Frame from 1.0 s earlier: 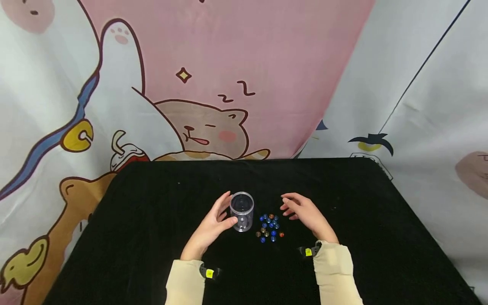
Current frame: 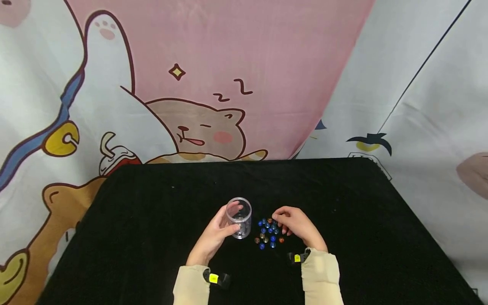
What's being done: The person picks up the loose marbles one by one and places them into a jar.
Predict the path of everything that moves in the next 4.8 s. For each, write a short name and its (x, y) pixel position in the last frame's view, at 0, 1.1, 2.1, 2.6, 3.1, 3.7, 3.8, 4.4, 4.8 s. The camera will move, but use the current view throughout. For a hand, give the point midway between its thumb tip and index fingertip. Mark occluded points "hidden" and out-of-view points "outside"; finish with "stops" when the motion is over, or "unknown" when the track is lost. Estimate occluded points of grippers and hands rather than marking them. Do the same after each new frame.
dark clear glass marble: (274, 223) (273, 223) (272, 224) (273, 217) (280, 208) (279, 204) (278, 203) (259, 197) (251, 198)
right hand: (280, 216) (278, 224) (277, 226) (279, 217) (286, 206) (285, 202) (285, 200) (267, 198) (259, 199)

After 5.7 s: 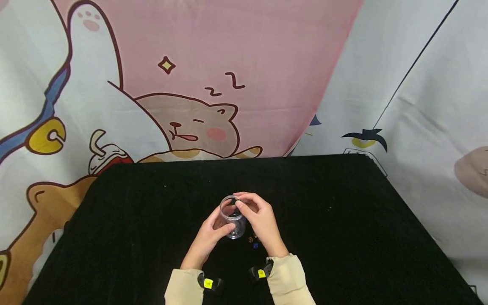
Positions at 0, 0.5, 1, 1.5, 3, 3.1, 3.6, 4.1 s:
right hand: (243, 201) (243, 202) (243, 202) (243, 202) (272, 198) (272, 200) (267, 211) (268, 215)

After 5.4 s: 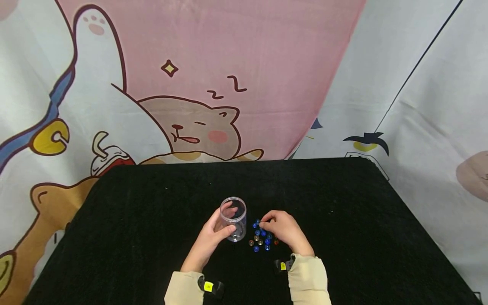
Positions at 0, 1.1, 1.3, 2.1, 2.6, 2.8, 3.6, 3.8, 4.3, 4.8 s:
amber glass marble: (262, 222) (264, 213) (265, 213) (257, 203) (242, 203) stops
right hand: (267, 224) (271, 213) (271, 213) (264, 202) (251, 203) (248, 203) stops

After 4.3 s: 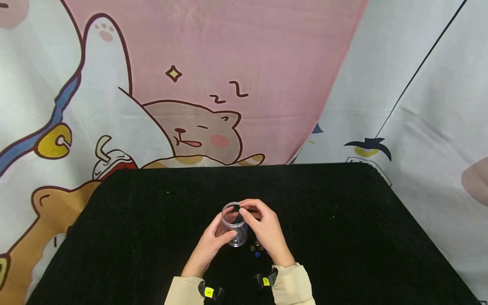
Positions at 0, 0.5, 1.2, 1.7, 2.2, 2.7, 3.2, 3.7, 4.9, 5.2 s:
blue-green glass marble: (259, 227) (259, 227) (259, 227) (259, 227) (259, 227) (259, 227) (259, 227) (259, 226) (262, 221) (264, 218)

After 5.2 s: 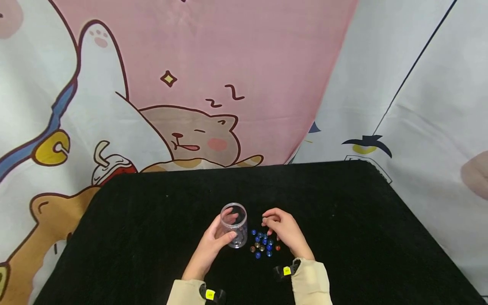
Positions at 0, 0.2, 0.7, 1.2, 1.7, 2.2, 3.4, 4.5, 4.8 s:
blue-green glass marble: (264, 219) (264, 217) (263, 217) (263, 216) (263, 207) (259, 205) (248, 206) (241, 210) (241, 211)
right hand: (270, 219) (270, 216) (270, 215) (269, 215) (270, 206) (266, 204) (255, 207) (248, 211) (249, 211)

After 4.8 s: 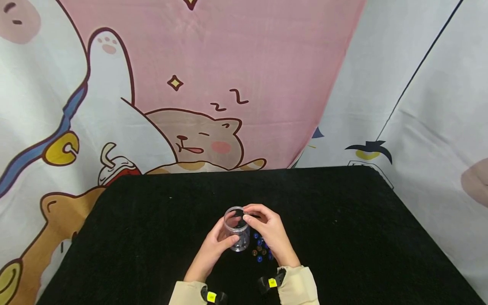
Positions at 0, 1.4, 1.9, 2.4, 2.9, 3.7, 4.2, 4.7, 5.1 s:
right hand: (251, 213) (256, 211) (256, 218) (261, 221) (262, 223) (265, 230) (264, 235) (265, 240) (266, 242)

